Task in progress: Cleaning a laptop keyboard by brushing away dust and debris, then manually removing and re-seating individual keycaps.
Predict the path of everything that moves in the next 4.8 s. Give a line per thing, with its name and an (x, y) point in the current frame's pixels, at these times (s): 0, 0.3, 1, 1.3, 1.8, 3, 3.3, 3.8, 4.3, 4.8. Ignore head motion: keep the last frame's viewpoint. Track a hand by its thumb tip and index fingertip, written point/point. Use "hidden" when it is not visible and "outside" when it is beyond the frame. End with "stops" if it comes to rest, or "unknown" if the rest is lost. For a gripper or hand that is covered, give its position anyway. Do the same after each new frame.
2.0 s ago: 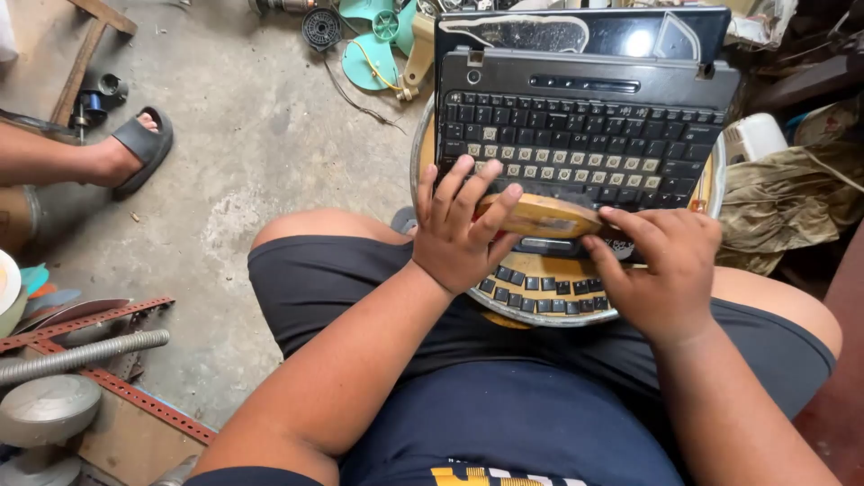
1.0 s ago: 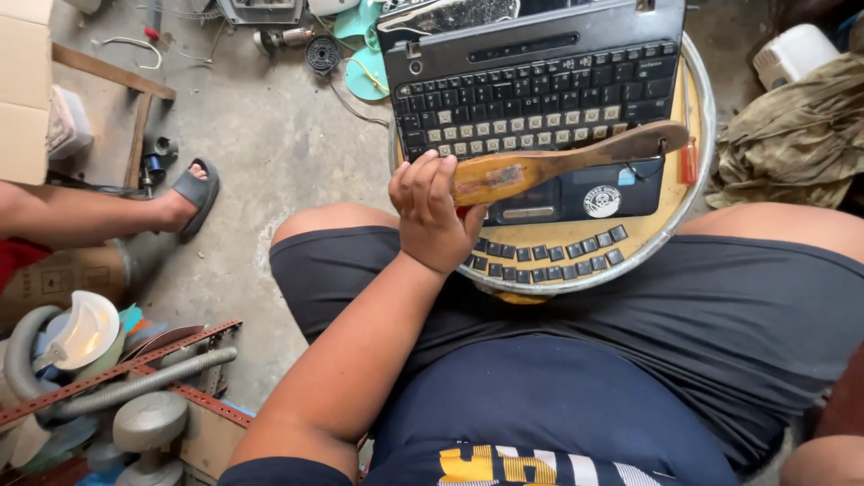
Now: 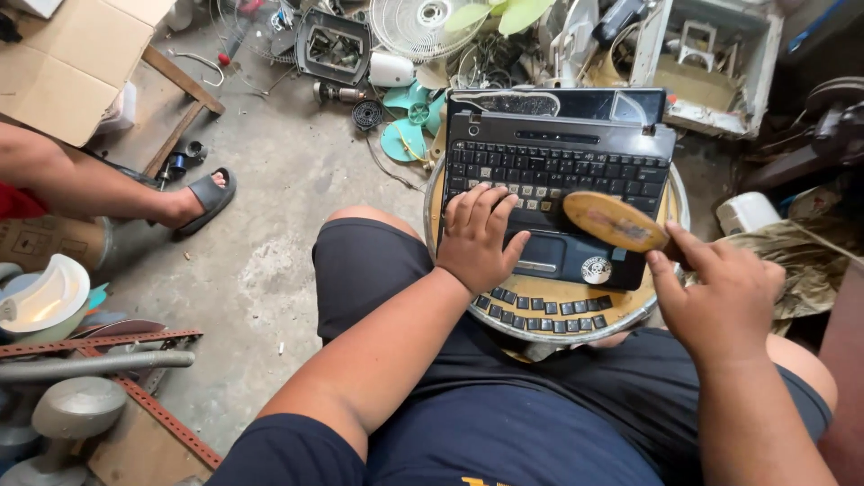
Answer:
wooden hand brush: (641, 234) (638, 228) (601, 223) (629, 206) (571, 213) (628, 230) (606, 224) (581, 215) (616, 218) (618, 212)
left hand: (525, 227)/(513, 192) (529, 232)/(519, 200) (514, 219)/(511, 199) (498, 207)/(501, 185) (496, 208)/(485, 171) (509, 230)/(492, 183) (509, 224)/(490, 182) (511, 228)/(495, 187) (515, 234)/(505, 192) (522, 233)/(512, 190)
right hand: (661, 252)/(677, 221) (658, 255)/(673, 226) (624, 223)/(632, 197) (644, 224)/(654, 199) (591, 229)/(600, 197) (638, 252)/(656, 223) (620, 243)/(638, 211) (599, 234)/(608, 206) (628, 239)/(640, 212) (622, 235)/(636, 210)

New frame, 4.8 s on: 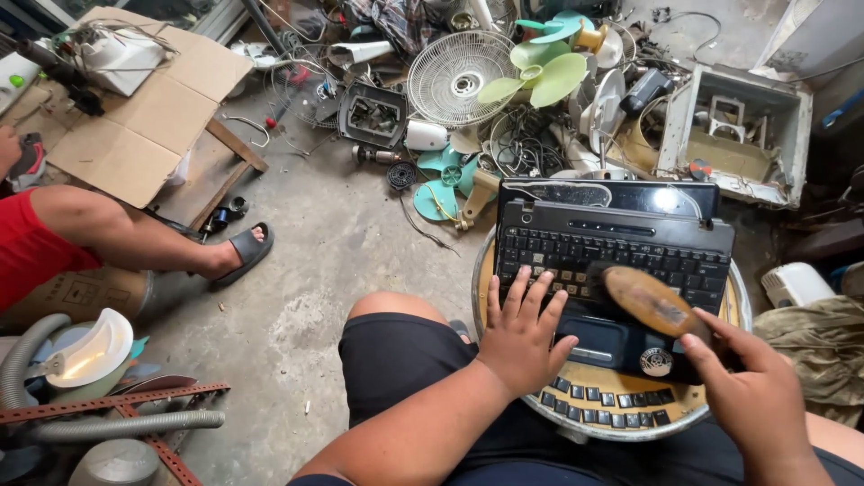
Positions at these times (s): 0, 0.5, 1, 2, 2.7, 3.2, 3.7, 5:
wooden hand brush: (678, 319) (653, 314) (652, 308) (688, 325) (691, 322) (674, 321) (732, 329) (687, 333)
right hand: (686, 347)/(697, 317) (672, 337)/(683, 309) (672, 334)/(686, 302) (705, 345)/(717, 318) (709, 345)/(727, 316) (695, 345)/(708, 318) (741, 354)/(761, 323) (707, 353)/(723, 326)

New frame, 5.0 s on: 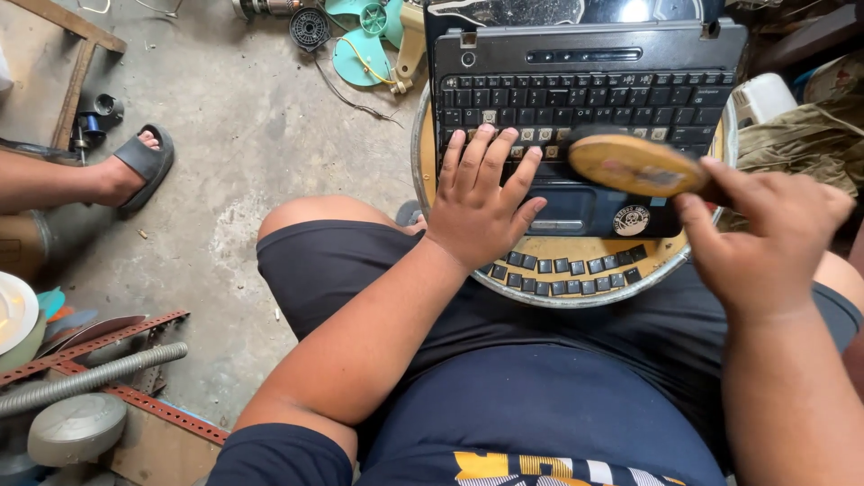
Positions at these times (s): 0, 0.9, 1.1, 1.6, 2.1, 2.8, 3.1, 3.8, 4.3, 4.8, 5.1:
wooden hand brush: (671, 175) (671, 187) (663, 190) (665, 186) (682, 168) (670, 154) (652, 167) (646, 168) (658, 174) stops
left hand: (543, 194)/(533, 147) (542, 202)/(531, 161) (541, 203)/(531, 159) (541, 201)/(531, 157) (543, 194)/(532, 155) (541, 194)/(526, 151) (545, 195)/(527, 148) (542, 195)/(528, 147) (539, 205)/(522, 161) stops
right hand: (692, 194)/(714, 159) (688, 211)/(703, 175) (682, 213)/(699, 178) (683, 208)/(700, 177) (700, 197)/(724, 149) (685, 190)/(702, 153) (670, 193)/(686, 154) (657, 195)/(678, 158) (667, 205)/(685, 166) stops

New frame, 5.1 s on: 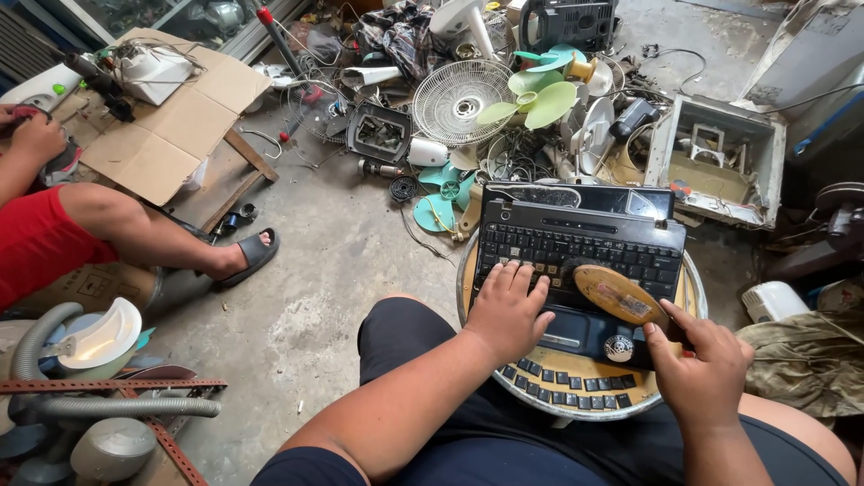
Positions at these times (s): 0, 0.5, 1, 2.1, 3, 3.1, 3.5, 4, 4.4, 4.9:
wooden hand brush: (644, 308) (647, 311) (636, 306) (645, 295) (692, 303) (687, 296) (679, 300) (698, 273) (714, 284) (704, 288)
right hand: (649, 330)/(663, 305) (655, 334)/(671, 309) (648, 326)/(660, 303) (655, 323)/(671, 296) (700, 325)/(716, 299) (696, 323)/(714, 297) (688, 325)/(706, 299) (705, 308)/(723, 284) (724, 317)/(740, 292) (700, 321)/(724, 303)

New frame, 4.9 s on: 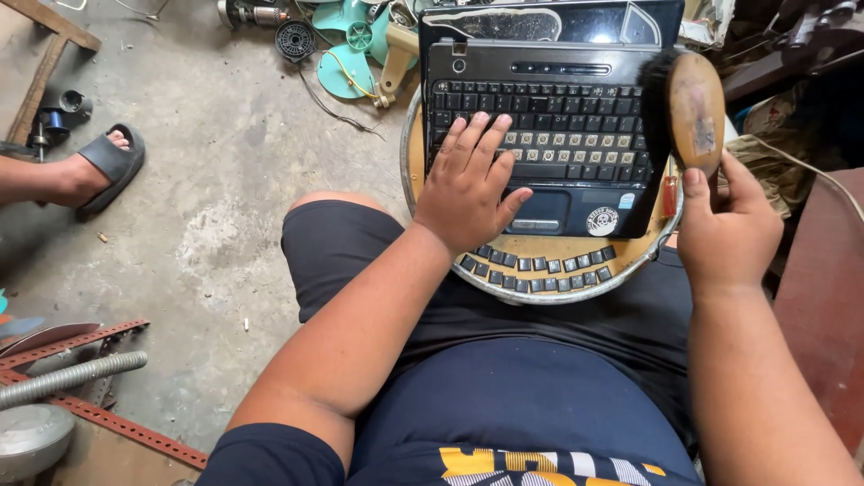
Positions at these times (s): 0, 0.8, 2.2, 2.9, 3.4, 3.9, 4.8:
wooden hand brush: (701, 139) (667, 193) (663, 189) (661, 196) stops
left hand: (529, 186)/(513, 150) (528, 183)/(511, 147) (596, 164)/(587, 90) (591, 157)/(566, 89) (590, 159)/(568, 87) (590, 157)/(557, 85) (585, 155)/(557, 85)
right hand: (694, 179)/(721, 154) (680, 176)/(679, 154) (664, 106)/(673, 93) stops

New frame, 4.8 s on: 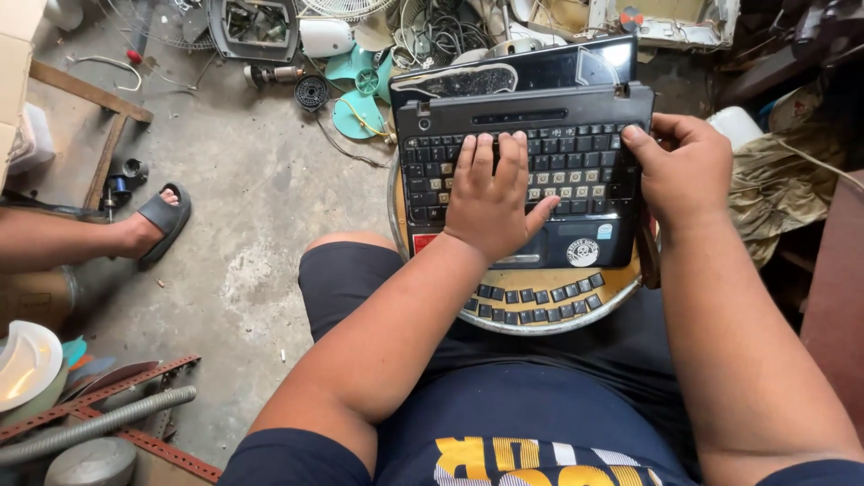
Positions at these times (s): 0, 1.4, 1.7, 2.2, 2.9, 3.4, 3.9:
wooden hand brush: (647, 229) (638, 228) (648, 228) (670, 239) (656, 232) (729, 267) (577, 233)
left hand: (555, 193)/(518, 132) (555, 194)/(521, 136) (543, 204)/(526, 149) (451, 277)/(454, 272) (452, 285)/(452, 285) (448, 282)/(448, 281) (445, 216)/(438, 187)
right hand: (634, 139)/(646, 125) (646, 150)/(663, 127) (658, 212)/(671, 192) (672, 249)/(664, 259) (665, 242)/(667, 222) (731, 239)/(711, 248) (617, 267)/(625, 255)

